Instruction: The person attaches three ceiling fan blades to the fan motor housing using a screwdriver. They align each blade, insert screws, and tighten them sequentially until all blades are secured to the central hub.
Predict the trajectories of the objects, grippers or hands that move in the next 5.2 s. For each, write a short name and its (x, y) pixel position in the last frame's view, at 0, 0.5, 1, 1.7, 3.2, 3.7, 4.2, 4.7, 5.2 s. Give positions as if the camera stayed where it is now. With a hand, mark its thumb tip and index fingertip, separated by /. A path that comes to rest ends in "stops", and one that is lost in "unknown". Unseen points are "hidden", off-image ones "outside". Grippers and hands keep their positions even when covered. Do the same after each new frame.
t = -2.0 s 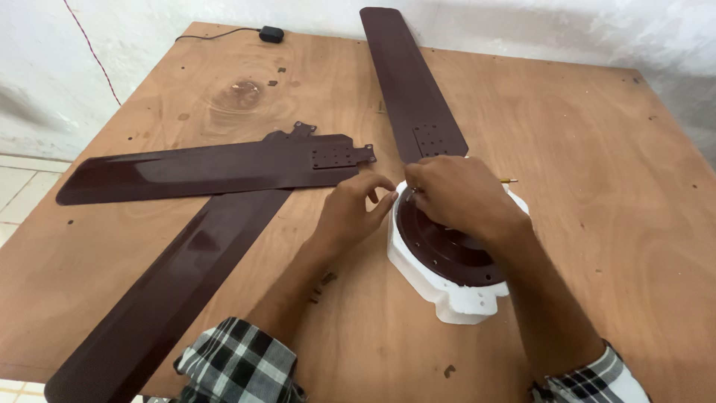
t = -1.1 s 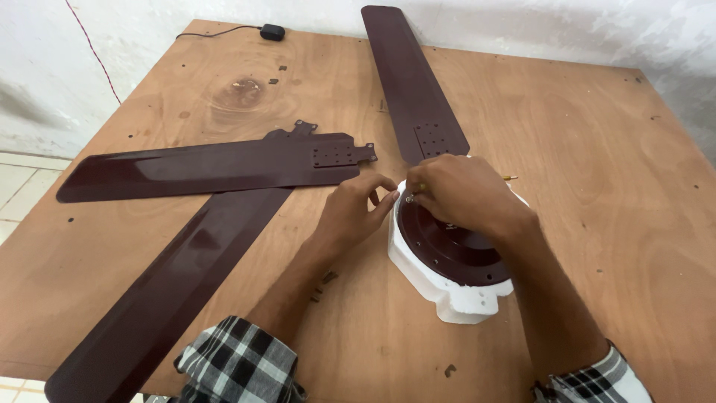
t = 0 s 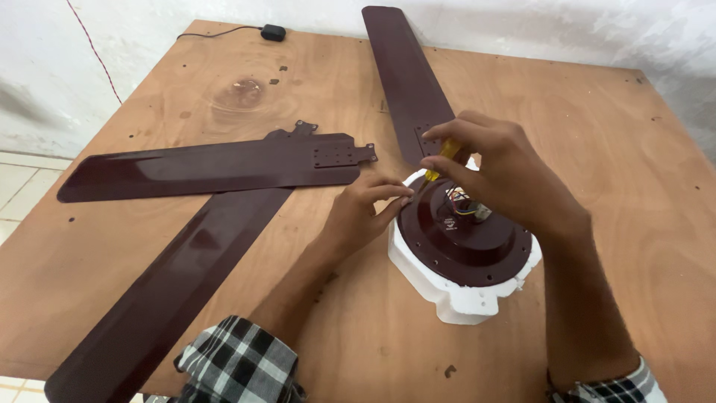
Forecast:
yellow-handled screwdriver: (436, 168) (431, 169) (431, 168) (430, 173) (425, 177) (423, 176) (427, 173) (425, 166) (424, 167)
right hand: (428, 165)/(429, 139) (423, 165)/(425, 140) (422, 163)/(427, 134) (431, 171)/(430, 149) (427, 159)/(420, 144) (418, 156)/(434, 165) (422, 152)/(436, 153) (430, 151)/(423, 107) (441, 142)/(434, 127)

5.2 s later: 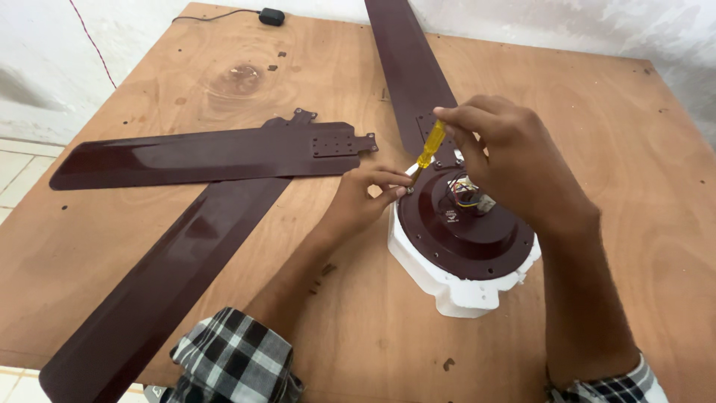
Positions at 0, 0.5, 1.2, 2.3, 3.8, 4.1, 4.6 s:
yellow-handled screwdriver: (428, 153) (436, 159) (435, 159) (436, 167) (422, 160) (429, 160) (427, 165)
right hand: (447, 127)/(439, 112) (454, 130)/(469, 137) (458, 137)/(443, 121) (443, 126)/(461, 142) (444, 141)/(430, 124) (446, 144)/(451, 133) (426, 127)/(465, 151)

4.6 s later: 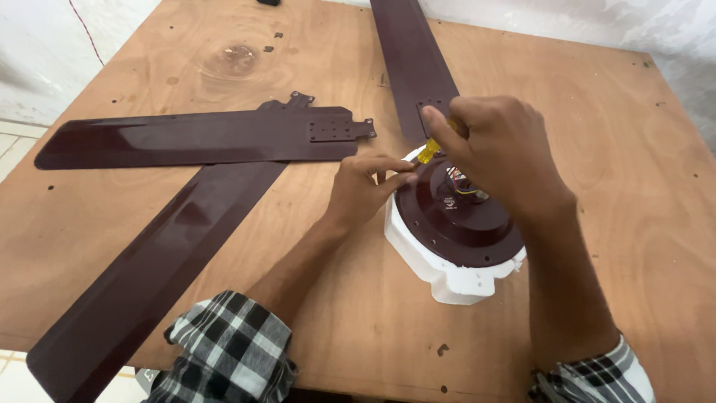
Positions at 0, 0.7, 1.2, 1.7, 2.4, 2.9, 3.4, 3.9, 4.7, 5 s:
yellow-handled screwdriver: (428, 151) (432, 148) (429, 147) (428, 144) (427, 143) (427, 142) (428, 137) (427, 142) (518, 121) (513, 132)
left hand: (413, 180)/(413, 165) (412, 182)/(414, 163) (412, 179)/(414, 162) (412, 175)/(414, 162) (413, 173)/(414, 161) (409, 173)/(415, 160) (417, 173)/(416, 160) (425, 168)/(420, 156) (407, 266)/(418, 145) (407, 264)/(419, 139)
right hand: (429, 112)/(468, 138) (441, 127)/(455, 122) (427, 121)/(440, 116) (441, 132)/(423, 114) (442, 129)/(425, 107) (433, 120)/(432, 108) (431, 114)/(421, 101) (436, 124)/(424, 113) (540, 52)/(528, 47) (479, 125)/(486, 128)

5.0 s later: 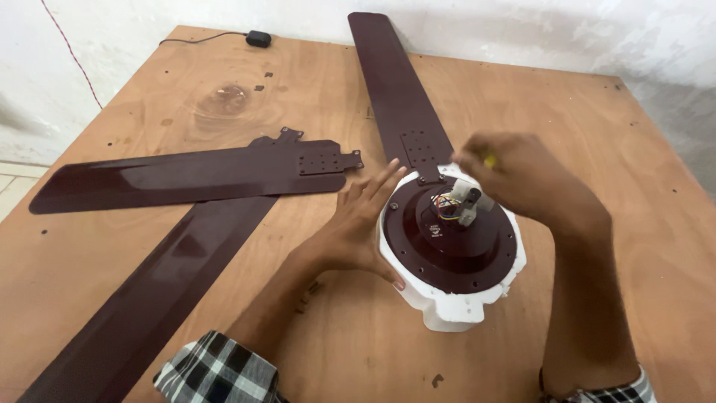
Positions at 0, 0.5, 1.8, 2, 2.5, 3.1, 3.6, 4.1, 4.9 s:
yellow-handled screwdriver: (489, 162) (481, 184) hidden hidden hidden (480, 189) (486, 184) (484, 187) (482, 190)
round maroon fan motor housing: (450, 235) (449, 235) (444, 221) (449, 230) (450, 231) (452, 232) (453, 231) (454, 231) (459, 230)
white foam packing base: (445, 309) (442, 310) (424, 282) (429, 292) stops
maroon fan blade: (397, 91) (397, 91) (559, 113) (533, 103) (538, 107) stops
maroon fan blade: (196, 176) (196, 176) (196, 176) (196, 176) (196, 178) (194, 173) (192, 170) (200, 175) (217, 189)
left hand: (398, 294)/(402, 171) (396, 290)/(401, 170) (367, 225)/(358, 161) (367, 248)/(363, 165) (354, 196)/(309, 145) (340, 178)/(320, 159) (335, 178)/(319, 161) (338, 188)/(333, 181) (355, 218)/(360, 179)
right hand: (456, 157)/(464, 159) (449, 193)/(474, 195) (453, 183)/(464, 179) (459, 193)/(477, 196) (459, 196)/(473, 197) (465, 198)/(455, 189) (468, 198)/(455, 180) (463, 200)/(456, 188) (455, 204)/(446, 199)

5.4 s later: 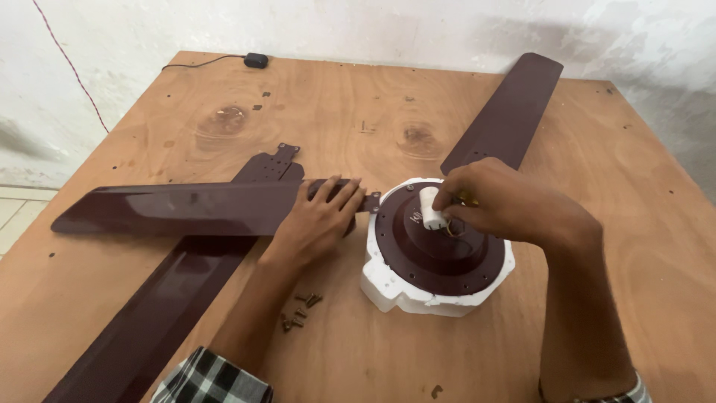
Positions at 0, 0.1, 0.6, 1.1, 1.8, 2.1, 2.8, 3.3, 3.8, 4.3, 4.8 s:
yellow-handled screwdriver: (470, 203) (464, 202) (424, 245) (389, 282) hidden hidden (478, 197) (473, 198) (478, 217) stops
round maroon fan motor housing: (440, 238) (439, 238) (426, 249) stops
left hand: (346, 219)/(358, 186) (359, 231)/(366, 196) (357, 219)/(362, 194) (354, 213)/(354, 185) (359, 243)/(359, 195) (361, 258)/(363, 193) (356, 261)/(362, 195) (355, 258)/(364, 193) (357, 258)/(362, 194) (359, 257)/(364, 192) (365, 246)/(362, 192)
right hand: (444, 213)/(433, 207) (443, 210)/(435, 206) (412, 224)/(404, 221) (317, 310)/(314, 307) (360, 242)/(341, 234) (395, 194)/(386, 187) (400, 204)/(385, 206) (400, 209)/(384, 214) (400, 206)/(381, 207) (402, 208)/(384, 209) (381, 207)/(396, 211)

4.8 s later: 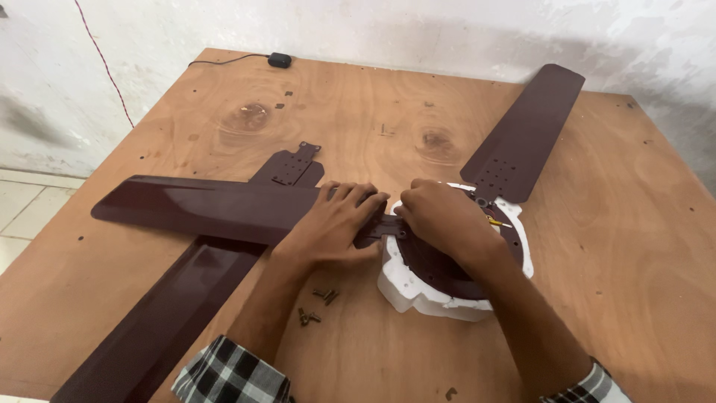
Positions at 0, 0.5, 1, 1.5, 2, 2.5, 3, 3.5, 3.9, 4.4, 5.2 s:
yellow-handled screwdriver: (493, 222) (500, 224) (498, 222) (495, 222) (493, 221) (494, 221) (465, 254) (399, 290) (439, 259) (497, 214) (492, 212)
left hand: (382, 247)/(380, 194) (373, 223)/(377, 192) (368, 217)/(373, 188) (367, 217)/(374, 189) (370, 217)/(375, 189) (369, 219)/(378, 193) (357, 208)/(366, 181) (357, 209)/(366, 183) (371, 235)/(372, 190) (358, 269)/(380, 197) (359, 270)/(382, 201)
right hand: (399, 209)/(414, 214) (413, 211)/(403, 212) (407, 219)/(398, 213) (398, 209)/(406, 209) (406, 210)/(416, 215) (413, 211)/(406, 213) (365, 262)/(352, 261) (324, 317)/(312, 319) (375, 279)/(337, 258) (410, 220)/(401, 225) (411, 229)/(416, 229)

